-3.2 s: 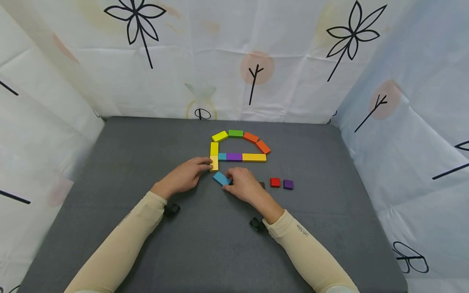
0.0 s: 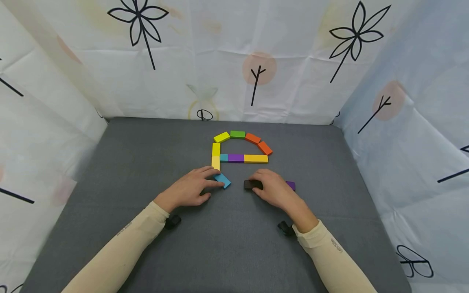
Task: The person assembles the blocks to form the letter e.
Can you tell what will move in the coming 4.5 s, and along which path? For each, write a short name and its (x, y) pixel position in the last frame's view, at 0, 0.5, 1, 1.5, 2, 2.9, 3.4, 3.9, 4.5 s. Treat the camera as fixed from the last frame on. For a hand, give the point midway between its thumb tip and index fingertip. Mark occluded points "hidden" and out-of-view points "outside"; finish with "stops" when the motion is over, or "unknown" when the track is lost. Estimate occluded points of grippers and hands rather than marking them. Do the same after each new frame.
dark brown rectangular block: (253, 185) (245, 184) (242, 185) (239, 187) (239, 186) (243, 186) stops
red cube block: (277, 183) (277, 183) (277, 183) (277, 183) (277, 183) (277, 183) (277, 183) (274, 182) (264, 182)
right hand: (249, 186) (242, 187) (238, 187) (236, 189) (235, 189) (276, 176) (275, 184) (271, 184) (261, 185)

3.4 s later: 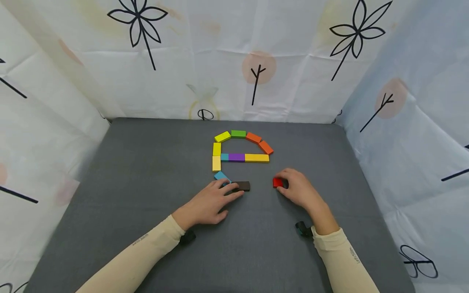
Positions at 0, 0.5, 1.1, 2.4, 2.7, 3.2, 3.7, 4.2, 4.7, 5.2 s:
red cube block: (278, 182) (274, 182) (264, 182) (254, 185) stops
purple cube block: (291, 185) (291, 185) (291, 185) (291, 185) (291, 185) (291, 185) (291, 185) (290, 185) (288, 184) (276, 182)
right hand: (276, 184) (271, 184) (261, 184) (249, 188) (250, 188) (253, 186) (282, 177) (290, 184) (287, 185) (273, 184)

